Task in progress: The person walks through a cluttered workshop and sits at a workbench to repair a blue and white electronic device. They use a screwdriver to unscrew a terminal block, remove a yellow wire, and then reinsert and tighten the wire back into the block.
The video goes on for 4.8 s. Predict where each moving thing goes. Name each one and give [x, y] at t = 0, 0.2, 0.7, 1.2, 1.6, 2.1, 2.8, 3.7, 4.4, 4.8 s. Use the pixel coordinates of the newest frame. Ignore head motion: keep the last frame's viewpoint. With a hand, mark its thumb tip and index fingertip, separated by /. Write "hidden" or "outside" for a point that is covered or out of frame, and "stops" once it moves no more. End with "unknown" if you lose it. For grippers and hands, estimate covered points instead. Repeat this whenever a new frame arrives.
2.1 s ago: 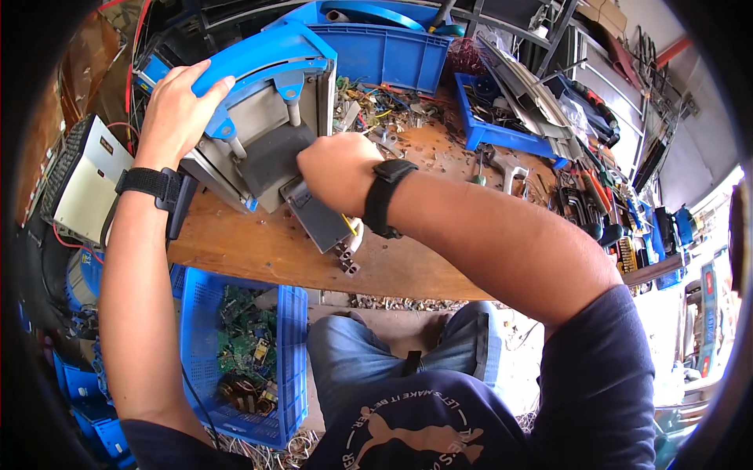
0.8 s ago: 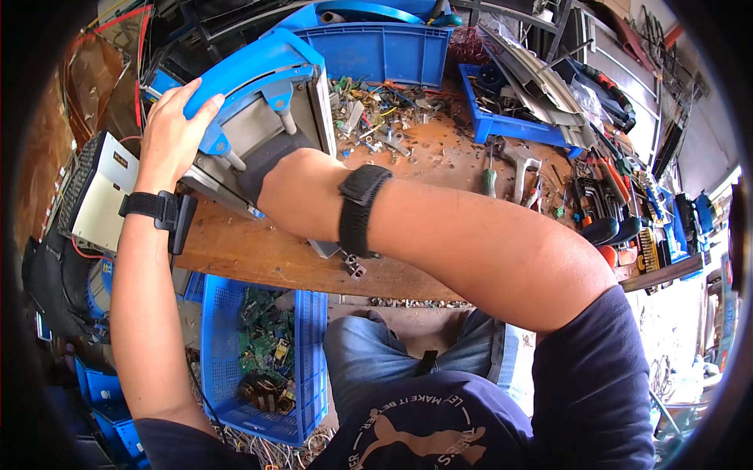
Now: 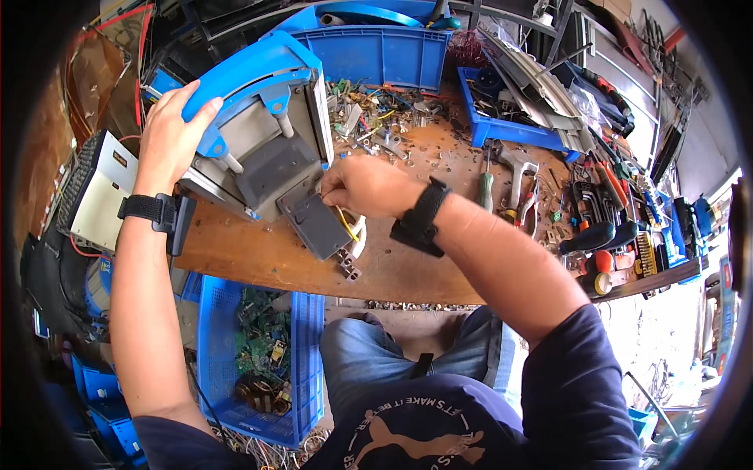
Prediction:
small metal hex key: [319, 194] [318, 226] [311, 216] [311, 214] [312, 214] [313, 213] [314, 210] hidden hidden [325, 183]
right hand: [332, 200]/[332, 199] [343, 219]/[343, 217] [336, 211]/[331, 208] [340, 210]/[332, 207] [340, 211]/[332, 205] [339, 212]/[333, 208] [337, 204]/[336, 200] [335, 200]/[338, 201] [337, 198]/[338, 196] [333, 191]/[346, 179]

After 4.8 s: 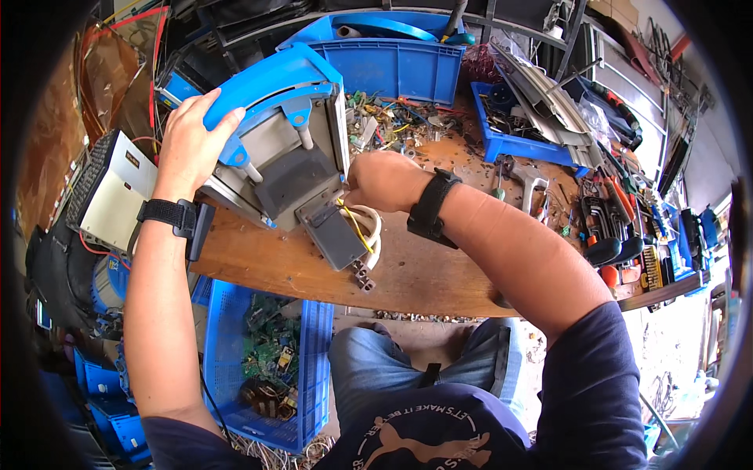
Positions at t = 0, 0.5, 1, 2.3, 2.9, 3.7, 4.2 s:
small metal hex key: [341, 195] hidden hidden hidden [329, 225] [327, 226] [329, 220]
right hand: [349, 203]/[362, 191] [327, 208]/[331, 198] [295, 240]/[291, 229] [370, 221]/[373, 218] [361, 225]/[362, 224] [357, 224]/[358, 225] [359, 215]/[359, 214]

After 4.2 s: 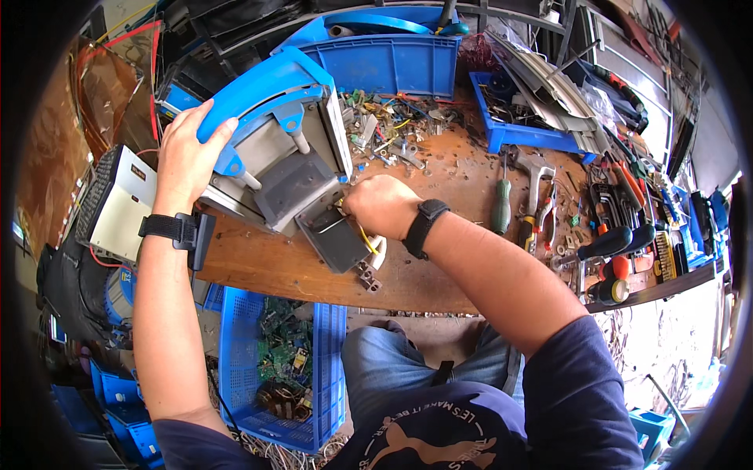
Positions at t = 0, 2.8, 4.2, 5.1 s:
right hand: [362, 216]/[363, 215] [365, 217]/[359, 211] [358, 210]/[358, 204] [357, 207]/[356, 200]

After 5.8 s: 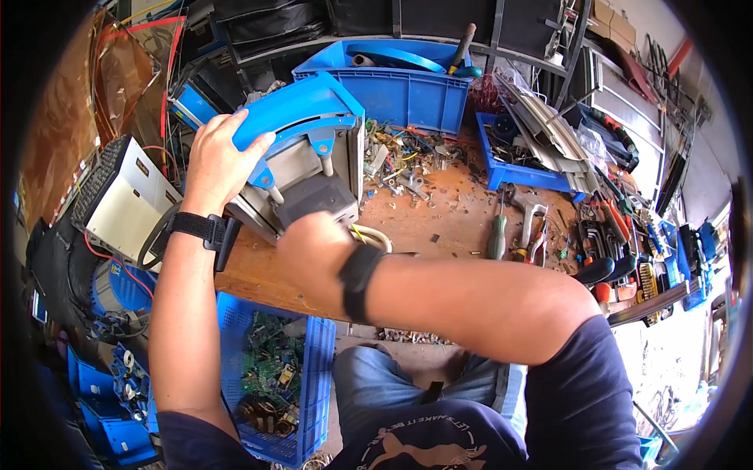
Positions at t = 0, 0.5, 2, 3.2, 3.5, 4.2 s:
right hand: [309, 270]/[303, 263] [306, 256]/[309, 254] [373, 252]/[371, 249] [373, 248]/[369, 245] stops

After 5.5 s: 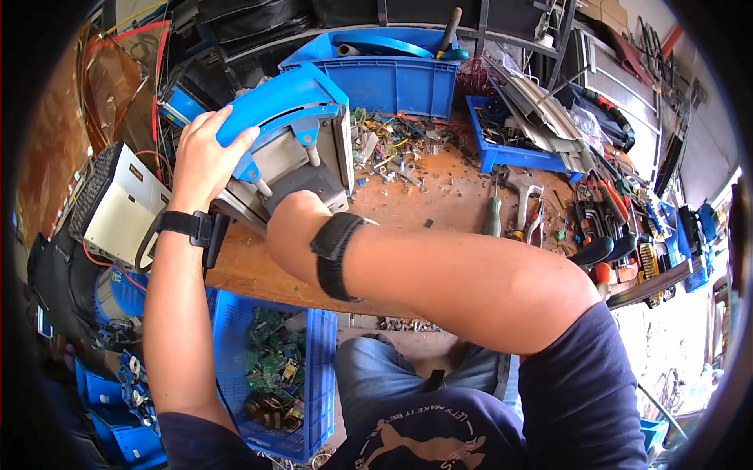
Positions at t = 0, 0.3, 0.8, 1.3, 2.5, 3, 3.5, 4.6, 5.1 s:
right hand: [308, 257]/[305, 254] [305, 256]/[306, 252] [367, 238]/[369, 237] [378, 232]/[376, 230] [376, 214]/[368, 212] [368, 211]/[371, 211] [378, 227]/[372, 225] [371, 227]/[365, 223] [372, 225]/[365, 223]

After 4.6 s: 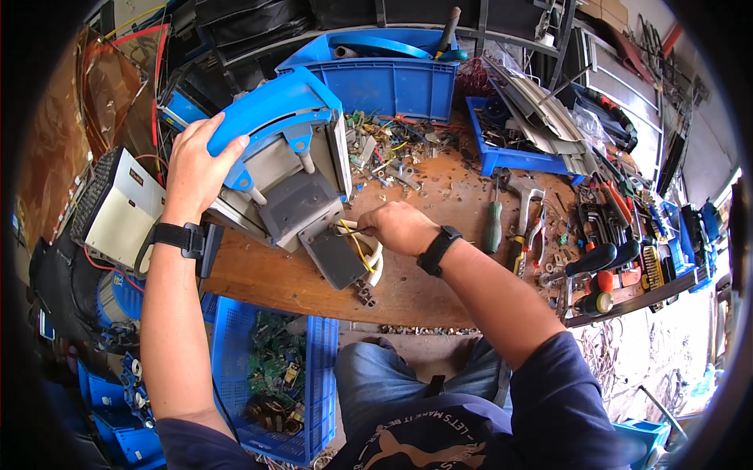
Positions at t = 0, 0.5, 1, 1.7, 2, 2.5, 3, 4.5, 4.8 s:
right hand: [369, 233]/[363, 229] [370, 231]/[364, 229] [380, 224]/[377, 223] [376, 222]/[372, 220] [379, 223]/[377, 221] [378, 226]/[376, 224] [374, 218]/[371, 218] [305, 249]/[309, 246] [302, 248]/[306, 245]

